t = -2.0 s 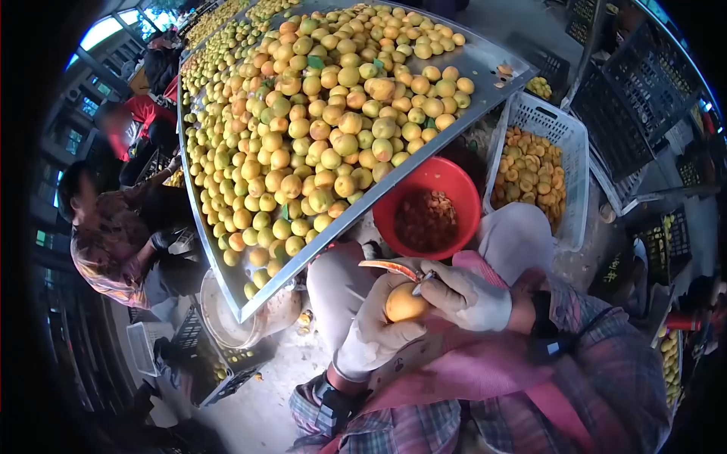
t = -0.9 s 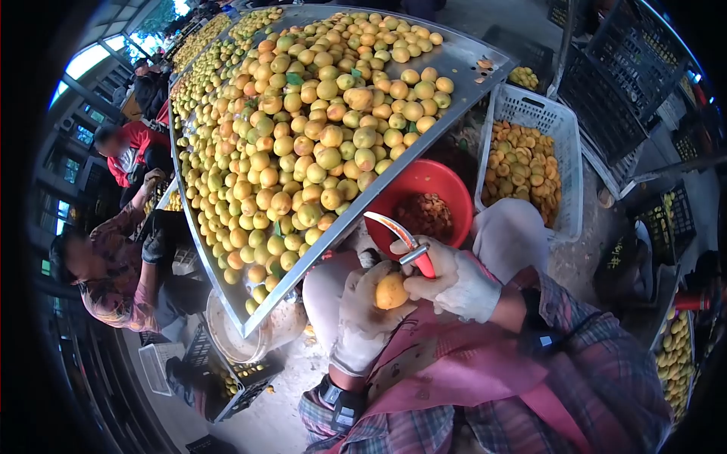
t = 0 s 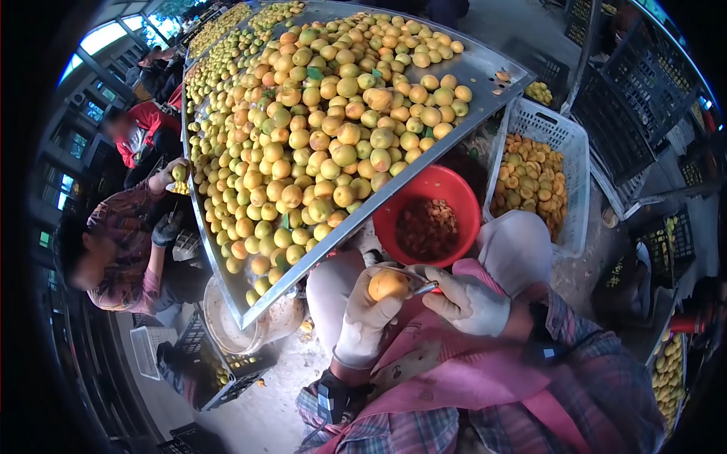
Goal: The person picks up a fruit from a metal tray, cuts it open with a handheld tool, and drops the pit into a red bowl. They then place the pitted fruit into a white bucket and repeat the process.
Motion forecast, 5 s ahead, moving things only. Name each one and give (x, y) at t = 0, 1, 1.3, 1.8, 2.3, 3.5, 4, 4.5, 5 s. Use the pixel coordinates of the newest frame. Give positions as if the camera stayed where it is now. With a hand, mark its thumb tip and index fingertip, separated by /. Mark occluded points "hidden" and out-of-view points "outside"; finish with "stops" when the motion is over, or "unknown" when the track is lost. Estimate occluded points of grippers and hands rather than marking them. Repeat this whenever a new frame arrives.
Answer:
red-handled curved knife: (425, 287) (423, 291) (427, 290) (428, 287) (419, 276) (407, 279) (423, 294) (505, 243) (511, 227)
yellow-orange apricot: (389, 286) (394, 282) (398, 283) (397, 279) (389, 269) (378, 270) (400, 289) (402, 281) (417, 282)
left hand: (398, 300)/(392, 267) (403, 298)/(399, 262) (419, 302)/(401, 261) (421, 291)/(399, 255) (406, 277)/(388, 253) (394, 272)/(377, 254) (409, 293)/(403, 269) (396, 290)/(398, 256) (435, 294)/(418, 257)
right hand: (425, 303)/(414, 267) (421, 309)/(416, 252) (427, 309)/(414, 256) (426, 304)/(416, 250) (416, 292)/(405, 239) (401, 289)/(389, 241) (412, 310)/(388, 271) (483, 224)/(487, 177) (503, 195)/(512, 155)

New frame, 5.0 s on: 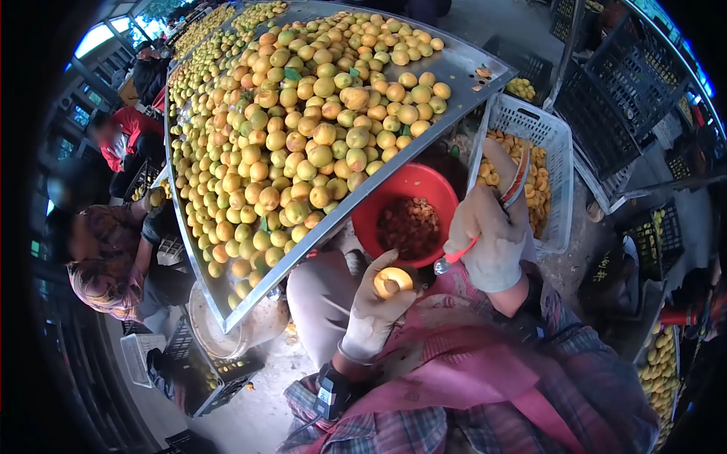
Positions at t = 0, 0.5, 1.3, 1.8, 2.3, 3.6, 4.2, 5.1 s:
red-handled curved knife: (486, 225) (430, 258) (424, 239) (420, 217) (464, 197) (414, 241) (512, 220) (366, 94)
yellow-orange apricot: (392, 283) (385, 291) (409, 310) (406, 303) (398, 294) (381, 268) hidden hidden
left hand: (411, 294)/(394, 257) (416, 296)/(403, 279) (429, 321)/(425, 303) (424, 314)/(419, 301) (372, 280)/(399, 280) (374, 266)/(370, 246) (378, 264)/(385, 248) (346, 251)/(357, 240)
right hand: (476, 192)/(486, 150) (384, 284)/(373, 261) (399, 247)/(376, 249) (397, 226)/(375, 226) (441, 191)/(414, 184) (399, 253)/(396, 246) (515, 185)/(508, 186) (349, 102)/(357, 86)

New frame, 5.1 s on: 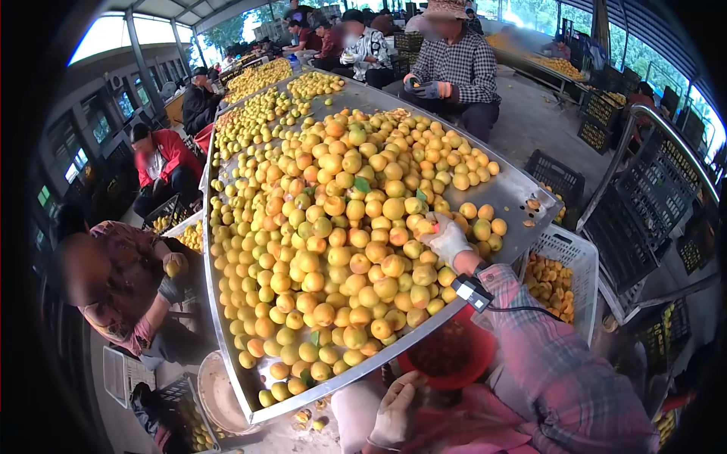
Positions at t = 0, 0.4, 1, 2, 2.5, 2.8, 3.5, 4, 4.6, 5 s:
red-handled curved knife: (436, 228) (459, 305) (442, 400) (437, 426) (417, 429) (402, 435) (283, 450) (236, 444) (224, 428) (224, 424)
large yellow apricot: (423, 227) (431, 314) (411, 406) (382, 440) (370, 439) (353, 435) (253, 444) (217, 438) (212, 424) (215, 420)
left hand: (408, 387)/(415, 375) (415, 387)/(413, 370) (419, 422)/(405, 389) outside/(384, 416) outside/(364, 413) (356, 452)/(337, 413) (265, 448)/(234, 435) (231, 439)/(204, 438) (227, 424)/(203, 427) (228, 422)/(206, 420)
right hand: (420, 234)/(428, 217) (437, 326)/(437, 297) (433, 417)/(419, 380) (439, 442)/(442, 426) (421, 443)/(424, 431) (401, 446)/(407, 443) (270, 447)/outside (223, 436)/(238, 452) (217, 420)/(218, 432) (216, 413)/(216, 425)

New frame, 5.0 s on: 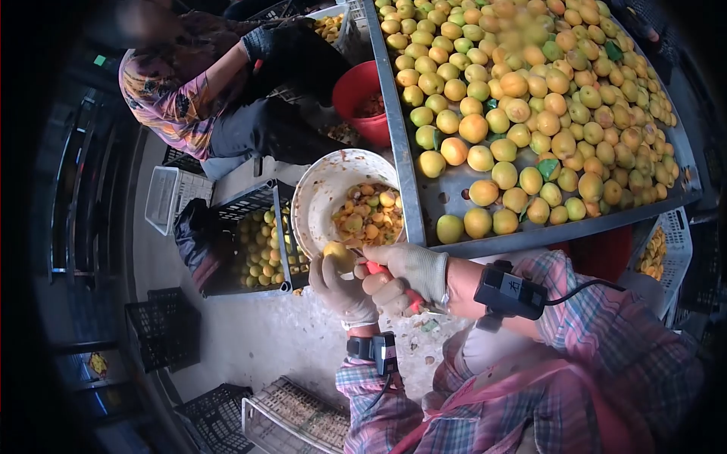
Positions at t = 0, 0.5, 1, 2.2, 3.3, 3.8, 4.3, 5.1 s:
red-handled curved knife: (376, 269) (370, 237) (405, 284) (446, 319) (442, 314) (423, 329) (396, 311) (396, 285)
large yellow apricot: (337, 257) (341, 267) (370, 287) (396, 323) (397, 311) (364, 303) (351, 286) (362, 287)
left hand: (356, 260)/(324, 257) (352, 269)/(325, 258) (358, 302)/(368, 271) (394, 360)/(390, 287) (410, 331)/(382, 287) (386, 306)/(341, 290) (366, 286)/(330, 285) (373, 293)/(350, 274)
right hand: (363, 247)/(361, 271) (362, 212)/(354, 242) (409, 297)/(414, 301) (448, 338)/(453, 316) (440, 320)/(443, 331) (410, 315)/(413, 344) (387, 291)/(381, 319) (399, 292)/(406, 297)

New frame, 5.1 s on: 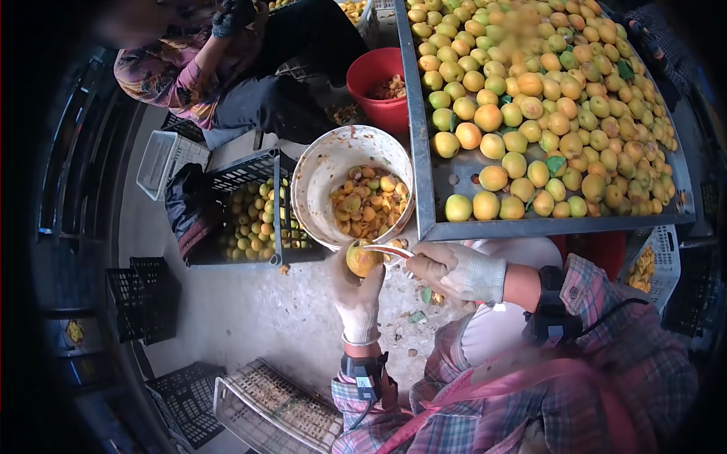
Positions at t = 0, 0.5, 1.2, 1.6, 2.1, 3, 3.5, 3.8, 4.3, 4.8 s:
red-handled curved knife: (404, 255) (413, 267) (415, 294) (401, 277) (407, 220) (439, 269) (442, 283) (459, 257) (545, 297) (630, 315)
large yellow apricot: (363, 259) (369, 267) (359, 263) (348, 253) (344, 250) (386, 270) (384, 285) (383, 296) (487, 310) (595, 298)
left hand: (375, 265)/(352, 245) (382, 277)/(357, 249) (377, 260)/(342, 258) (369, 256)/(328, 250) (364, 248)/(324, 243) (402, 280)/(368, 250) (398, 292)/(372, 268) (392, 309)/(364, 272) (481, 349)/(470, 260) (578, 316)/(594, 252)
right hand: (407, 262)/(412, 270) (413, 283)/(417, 262) (408, 271)/(405, 306) (393, 252)/(388, 281) (394, 200)/(389, 232) (438, 288)/(435, 269) (443, 297)/(435, 272) (455, 284)/(462, 253) (541, 323)/(537, 296) (625, 334)/(622, 316)

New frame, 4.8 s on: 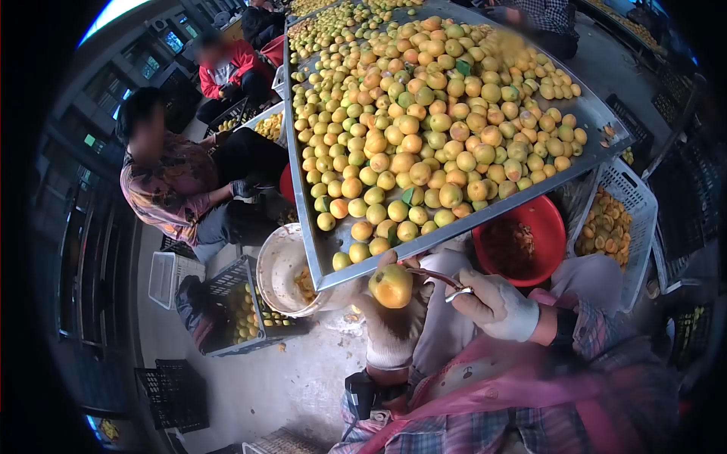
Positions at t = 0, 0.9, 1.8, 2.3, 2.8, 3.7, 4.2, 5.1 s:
red-handled curved knife: (458, 287) (515, 276) (535, 288) (529, 277) (523, 285) (502, 281) (502, 279) (505, 275)
large yellow apricot: (392, 286) (486, 259) (506, 270) (508, 270) (499, 265) (503, 262) (503, 261) (490, 260)
left hand: (346, 299)/(388, 253) (464, 260)/(484, 244) (532, 299)/(491, 245) (497, 273)/(504, 256) (515, 281)/(488, 243) (514, 265)/(504, 249) (497, 252)/(503, 248) (494, 263)/(491, 254)
right hand: (452, 307)/(454, 292) (511, 289)/(516, 267) (531, 303)/(540, 290) (522, 296)/(529, 285) (517, 300)/(526, 289) (503, 298)/(508, 283) (500, 293)/(511, 277) (504, 291)/(515, 276)

